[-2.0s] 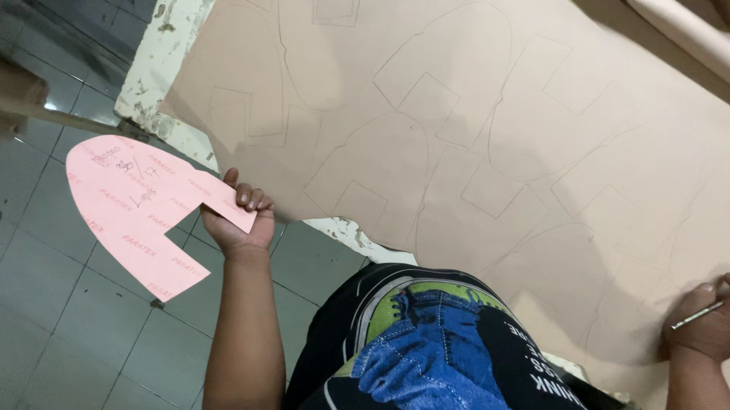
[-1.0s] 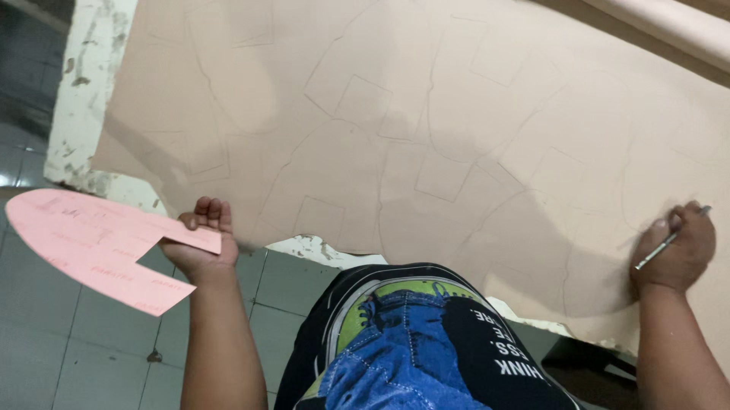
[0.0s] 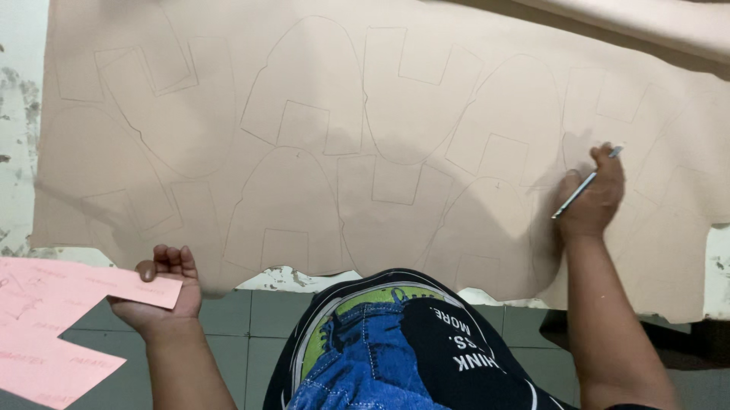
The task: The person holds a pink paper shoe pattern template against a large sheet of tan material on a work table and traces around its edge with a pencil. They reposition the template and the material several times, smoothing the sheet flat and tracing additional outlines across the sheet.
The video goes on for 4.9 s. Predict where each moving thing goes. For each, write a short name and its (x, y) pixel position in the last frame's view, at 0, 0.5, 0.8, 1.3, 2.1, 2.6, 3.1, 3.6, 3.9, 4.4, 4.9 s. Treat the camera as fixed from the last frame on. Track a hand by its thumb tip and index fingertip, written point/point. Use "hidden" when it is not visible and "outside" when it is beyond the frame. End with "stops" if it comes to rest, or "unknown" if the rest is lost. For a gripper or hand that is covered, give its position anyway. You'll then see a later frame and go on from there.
pink paper shoe template: (46, 313) (63, 300) (76, 286) (60, 292) (57, 306) (57, 299) (55, 289) (102, 257) (98, 258) (245, 288) (281, 314)
dark pencil: (583, 187) (515, 201) (571, 174) (595, 92) (546, 124) (468, 178) (496, 201) (545, 240) (623, 256) (500, 262) (433, 251)
left hand: (101, 285)/(145, 280) (124, 266)/(163, 269) (127, 266)/(161, 272) (126, 266)/(162, 275) (121, 269)/(161, 278) (119, 271)/(163, 277) (125, 261)/(163, 273) (107, 255)/(154, 265) (117, 261)/(162, 268) (279, 280)/(304, 293) (302, 315)/(328, 324)
right hand: (577, 173)/(591, 150) (494, 174)/(494, 159) (543, 155)/(544, 147) (563, 73)/(567, 69) (501, 120)/(504, 113) (432, 169)/(432, 164) (462, 190)/(452, 196) (543, 249)/(546, 239) (614, 268)/(616, 257) (514, 272)/(502, 255) (452, 263)/(440, 232)

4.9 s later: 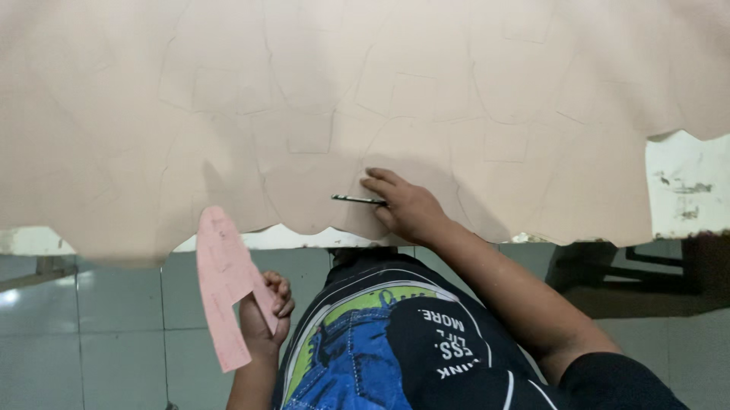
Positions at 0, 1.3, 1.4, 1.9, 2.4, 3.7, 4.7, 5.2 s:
pink paper shoe template: (226, 273) (224, 249) (229, 248) (163, 268) (27, 217) outside outside outside
dark pencil: (360, 199) (641, 144) (583, 125) (517, 106) (343, 119) (220, 139) (94, 92) (81, 17)
left hand: (249, 275)/(275, 282) (241, 250)/(271, 240) (240, 252)/(273, 240) (192, 272)/(226, 256) (47, 249)/(66, 247) outside (27, 153)/(9, 160) (33, 154)/(13, 162)
right hand: (379, 210)/(366, 181) (620, 155)/(661, 141) (570, 142)/(596, 121) (510, 121)/(524, 102) (344, 134)/(353, 108) (194, 132)/(209, 164) (65, 99)/(65, 95) (44, 13)/(43, 8)

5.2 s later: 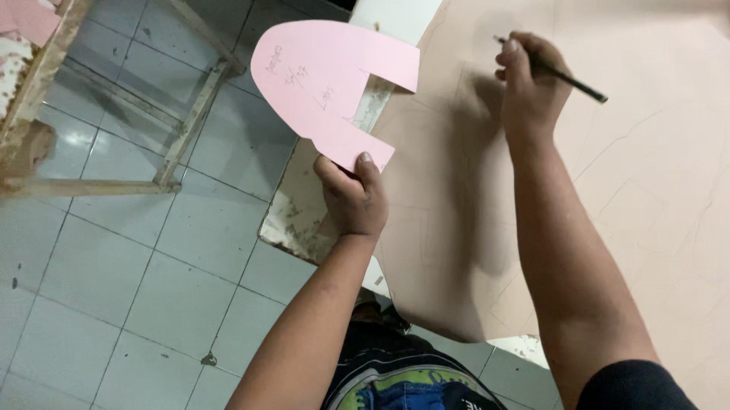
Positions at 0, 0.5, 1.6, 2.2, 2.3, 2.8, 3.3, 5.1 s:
pink paper shoe template: (325, 85) (321, 93) (301, 87) (325, 123) (350, 150) (364, 170) stops
dark pencil: (555, 71) outside (560, 252) (557, 322) (561, 330) (514, 373) (488, 369) outside
large tan material sheet: (605, 182) (605, 182) (605, 182) (605, 182) (605, 182) (538, 223) (537, 233) (594, 221)
left hand: (366, 157)/(335, 151) (365, 164)/(336, 158) (348, 155)/(319, 147) (368, 177)/(372, 186) (385, 210)/(392, 224) (414, 322)/(425, 322) (411, 329)/(429, 331) outside
right hand: (510, 39)/(509, 32) outside (516, 227)/(517, 224) (509, 298)/(507, 292) (515, 307)/(513, 300) (466, 357)/(466, 348) (446, 354)/(446, 345) (727, 129)/outside

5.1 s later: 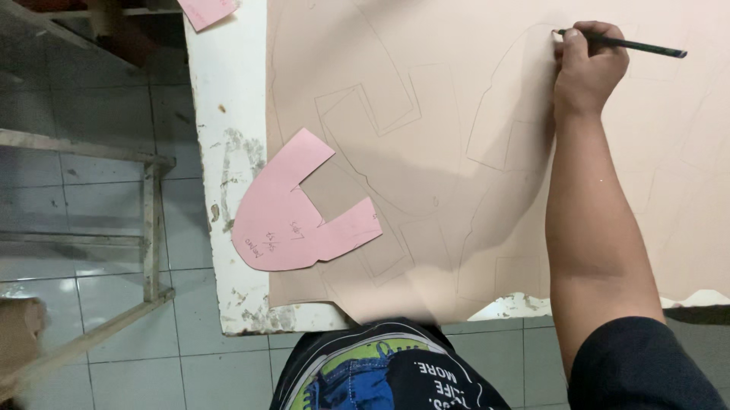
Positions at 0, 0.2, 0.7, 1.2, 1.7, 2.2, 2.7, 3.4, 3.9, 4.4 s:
pink paper shoe template: (291, 216) (291, 216) (292, 212) (293, 196) (462, 315) (495, 274) (611, 234) (711, 212) (671, 217) (651, 230)
dark pencil: (622, 43) (626, 44) (649, 147) (512, 288) (555, 329) (621, 317) (630, 295) (727, 272) (689, 277) (673, 294)
large tan material sheet: (513, 148) (513, 148) (513, 148) (513, 148) (513, 148) (549, 140) (535, 135) (530, 137) (513, 154) (502, 154)
left hand: outside (319, 319)/(312, 289) (292, 251)/(229, 221) (273, 216)/(227, 200) (432, 345)/(429, 333) (391, 306)/(378, 303) (382, 313)/(389, 306) (322, 272)/(336, 266) (277, 284)/(281, 281) (265, 326)/(267, 321)
right hand: (575, 25)/(578, 22) (575, 29)/(578, 27) (603, 141)/(589, 124) (500, 312)/(486, 295) (531, 352)/(542, 304) (580, 321)/(581, 319) (599, 295)/(586, 285) (694, 260)/(680, 253) (648, 274)/(642, 276) (633, 292)/(627, 295)

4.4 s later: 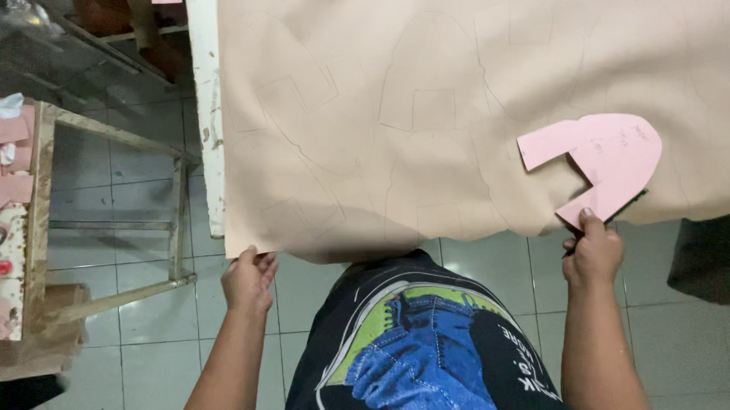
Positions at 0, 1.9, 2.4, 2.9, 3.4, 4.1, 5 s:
pink paper shoe template: (601, 157) hidden (600, 159) (605, 188) (589, 188) (571, 207) outside
dark pencil: (623, 208) hidden (623, 219) (606, 254) (593, 251) (587, 275) (668, 270)
large tan material sheet: (468, 114) hidden (508, 93) (484, 96) (446, 92) (430, 107) (471, 121)
left hand: (251, 250)/(255, 251) outside outside outside unknown

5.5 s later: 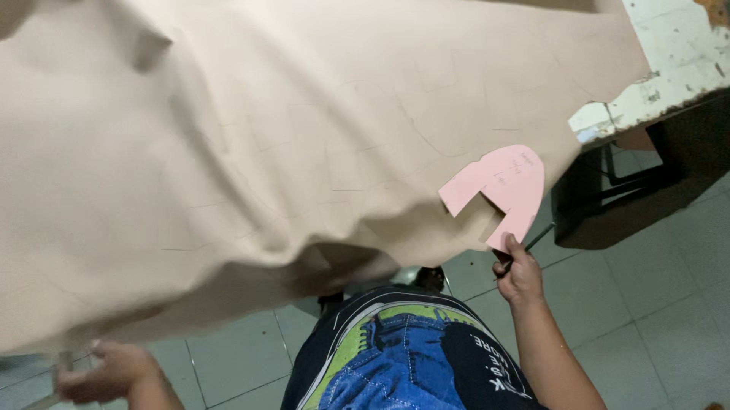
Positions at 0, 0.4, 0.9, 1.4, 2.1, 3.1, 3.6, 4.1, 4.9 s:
pink paper shoe template: (504, 186) (628, 196) (678, 66) outside (601, 55) (577, 59) stops
dark pencil: (534, 241) (652, 257) (676, 142) (639, 40) (639, 59) outside outside outside (638, 122)
large tan material sheet: (308, 142) (340, 123) (355, 113) (345, 118) (403, 136) (390, 87) (445, 32) (478, 49) (467, 99)
left hand: (98, 339)/(67, 353) (412, 232)/(406, 220) (466, 199)/(471, 203) (436, 204)/(436, 203) (432, 247)/(415, 248) (519, 86)/(509, 69) outside outside (533, 160)/(511, 137)
right hand: (512, 234)/(511, 235) (611, 250)/(611, 250) (632, 152)/(634, 152) (612, 62)/(610, 61) (616, 85)/(617, 86) outside unknown

